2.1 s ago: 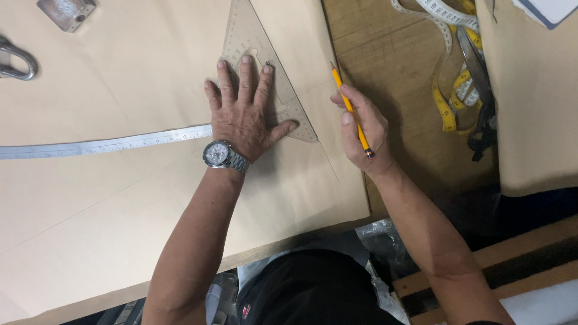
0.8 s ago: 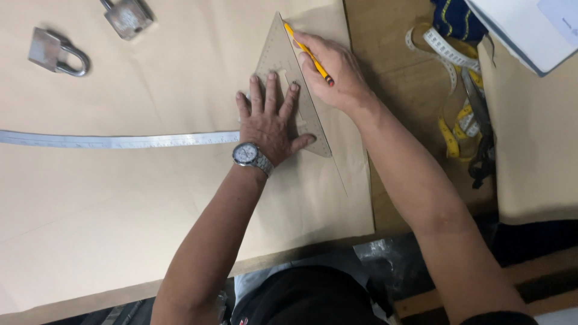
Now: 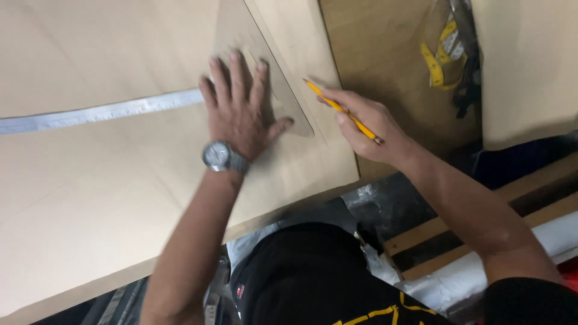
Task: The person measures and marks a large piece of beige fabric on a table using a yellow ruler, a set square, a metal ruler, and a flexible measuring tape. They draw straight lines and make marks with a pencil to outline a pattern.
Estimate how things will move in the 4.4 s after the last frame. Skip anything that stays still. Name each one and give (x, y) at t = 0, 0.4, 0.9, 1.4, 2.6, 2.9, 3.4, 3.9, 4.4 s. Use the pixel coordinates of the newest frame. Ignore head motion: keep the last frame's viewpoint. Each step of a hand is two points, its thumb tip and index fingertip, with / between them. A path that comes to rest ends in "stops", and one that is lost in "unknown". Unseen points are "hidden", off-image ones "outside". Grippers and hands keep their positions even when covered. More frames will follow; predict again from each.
yellow pencil: (342, 111) (362, 173) (363, 175) (362, 176) (375, 197) (344, 132) (310, 94) (309, 93) (303, 82)
clear triangular set square: (255, 63) (298, 126) (298, 126) (297, 126) (295, 129) (268, 111) (253, 68) stops
left hand: (296, 125)/(263, 63) (326, 174)/(306, 128) (324, 174)/(305, 127) (325, 174)/(304, 127) (325, 176)/(305, 128) (304, 162)/(279, 108) (293, 129)/(262, 68) stops
right hand: (338, 119)/(322, 92) (355, 174)/(345, 153) (357, 176)/(344, 157) (353, 178)/(342, 159) (366, 198)/(355, 177) (333, 133)/(324, 113) (302, 90)/(289, 72) (300, 89)/(287, 73) (292, 80)/(278, 66)

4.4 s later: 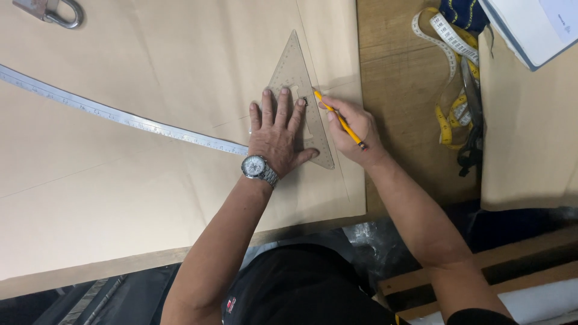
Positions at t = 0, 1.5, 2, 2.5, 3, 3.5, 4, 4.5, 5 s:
yellow pencil: (339, 118) (219, 81) (343, 182) (430, 129) (348, 162) (376, 135) (443, 144) (428, 136) (317, 153)
clear triangular set square: (294, 101) outside stops
curved metal ruler: (107, 112) (102, 150) outside outside stops
yellow and white measuring tape: (454, 90) (454, 90) (454, 90) (450, 81) (414, 107) (394, 107) (355, 89) (102, 155) (86, 151)
large metal scissors: (473, 117) (473, 117) (473, 117) (473, 117) (413, 148) (386, 131) (443, 136) (440, 127) (427, 157)
left hand: (317, 157)/(302, 101) (158, 157)/(166, 151) outside (126, 144)/(121, 103) (355, 124)/(345, 133) (347, 152)/(343, 125) (278, 92)/(296, 81) (46, 210)/(72, 191) (49, 215)/(47, 195)
right hand: (330, 115)/(321, 102) (206, 73)/(213, 63) (340, 184)/(350, 173) (428, 136)/(458, 123) (351, 163)/(356, 149) (386, 150)/(391, 135) (436, 149)/(446, 146) (416, 141)/(429, 142) (310, 165)/(322, 155)

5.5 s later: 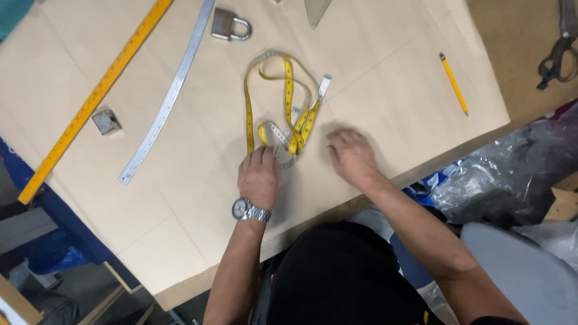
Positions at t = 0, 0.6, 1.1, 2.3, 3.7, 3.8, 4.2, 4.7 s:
yellow and white measuring tape: (283, 110) (280, 121) (281, 134) (323, 82) (322, 83) (322, 82) (304, 84) (280, 105)
left hand: (272, 160)/(270, 148) (271, 185)/(265, 173) (282, 191)/(280, 189) (380, 60)/(366, 68) (379, 59)/(370, 63) (380, 58)/(371, 63) (361, 71)/(348, 80) (328, 94)/(320, 98)
right hand: (331, 147)/(329, 140) (295, 173)/(291, 164) (314, 193)/(316, 197) (406, 59)/(416, 34) (403, 61)/(418, 32) (404, 61)/(418, 32) (405, 60)/(419, 32) (408, 56)/(419, 30)

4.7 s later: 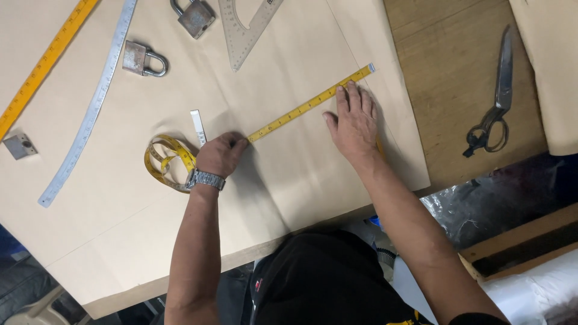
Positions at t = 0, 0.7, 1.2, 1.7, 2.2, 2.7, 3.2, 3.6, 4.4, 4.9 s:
yellow pencil: (379, 147) (379, 136) (394, 139) (362, 140) (320, 140) (312, 140) (325, 135) (290, 169) (271, 132) (282, 160)
yellow and white measuring tape: (178, 162) (177, 164) (281, 119) (176, 157) (173, 166) (173, 165) (173, 165) (174, 164) (310, 105) (172, 161)
left hand: (244, 142)/(240, 141) (248, 143)/(245, 144) (248, 141)/(244, 140) (247, 140)/(242, 139) (243, 143)/(241, 138) (243, 141)/(239, 140) (243, 140)/(241, 138) (249, 142)/(246, 142) (254, 137)/(253, 136) (226, 164)/(221, 157)
right hand: (325, 114)/(339, 88) (386, 147)/(403, 144) (383, 151)/(384, 152) (339, 128)/(333, 123) (304, 135)/(295, 129) (296, 133)/(288, 129) (302, 132)/(297, 132) (274, 148)/(273, 135) (276, 152)/(270, 133) (279, 141)/(270, 129)

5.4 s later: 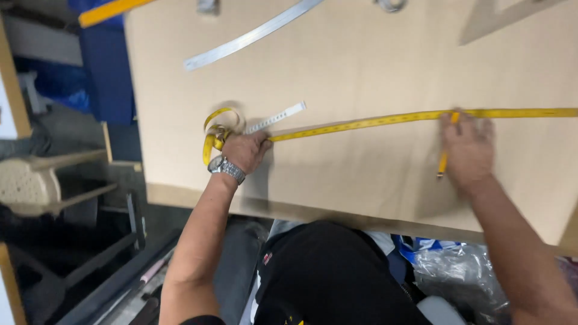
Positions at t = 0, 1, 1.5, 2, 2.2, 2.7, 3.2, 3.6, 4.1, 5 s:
yellow pencil: (446, 149) hidden hidden (404, 142) (279, 158) (186, 144) (184, 143) (188, 149) (200, 151) (166, 146)
yellow and white measuring tape: (271, 139) (262, 118) (264, 118) (246, 118) (240, 116) (227, 116) (224, 116) stops
left hand: (270, 143)/(265, 138) (177, 120)/(175, 119) (180, 117)/(174, 117) (170, 115)/(168, 118) (167, 116)/(167, 118) (164, 115)/(166, 118) (164, 116)/(165, 119) (161, 115)/(163, 119) (143, 122)/(149, 122) (152, 118)/(152, 120)

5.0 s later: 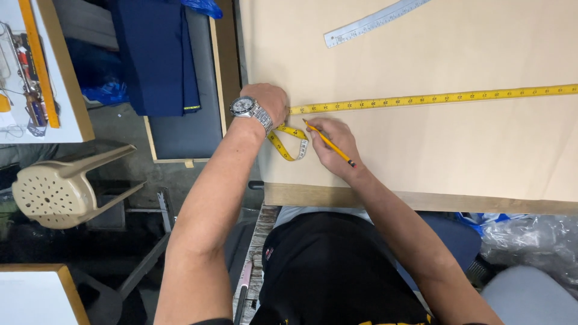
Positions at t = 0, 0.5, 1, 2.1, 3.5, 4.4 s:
yellow pencil: (329, 143) (327, 141) (327, 141) (575, 203) outside outside
yellow and white measuring tape: (375, 103) (374, 103) (374, 103) (463, 88) (489, 123) (490, 98)
left hand: (283, 110)/(275, 113) (283, 110)/(275, 111) (285, 111)/(275, 112) (392, 102)/(382, 98) (422, 138)/(418, 137) (402, 111)/(387, 111)
right hand: (315, 132)/(306, 122) (312, 129)/(306, 121) (310, 129)/(305, 122) outside/(576, 174) outside outside

